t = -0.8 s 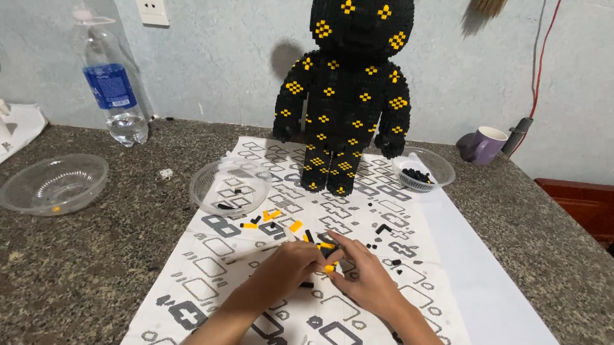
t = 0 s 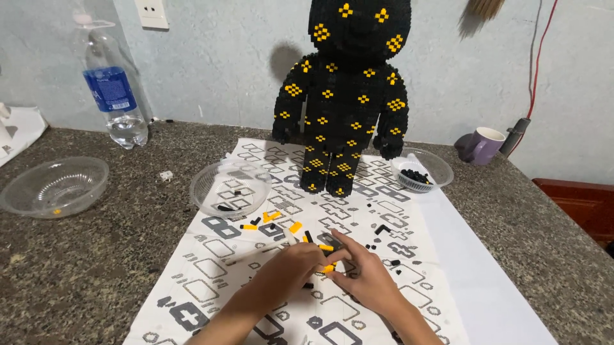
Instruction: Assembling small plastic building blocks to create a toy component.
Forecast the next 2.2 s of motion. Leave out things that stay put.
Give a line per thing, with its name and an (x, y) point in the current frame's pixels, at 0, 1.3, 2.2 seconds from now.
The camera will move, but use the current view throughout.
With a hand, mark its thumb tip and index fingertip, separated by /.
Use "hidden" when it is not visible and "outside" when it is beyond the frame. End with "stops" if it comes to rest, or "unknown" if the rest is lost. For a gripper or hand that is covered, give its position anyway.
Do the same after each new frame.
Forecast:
white plastic stick tool: (249, 255) (319, 242) (328, 254)
left hand: (315, 269)/(318, 266) (305, 255)/(310, 248) (317, 259)/(317, 258)
right hand: (330, 278)/(332, 231) (325, 278)/(326, 245) (325, 281)/(325, 242)

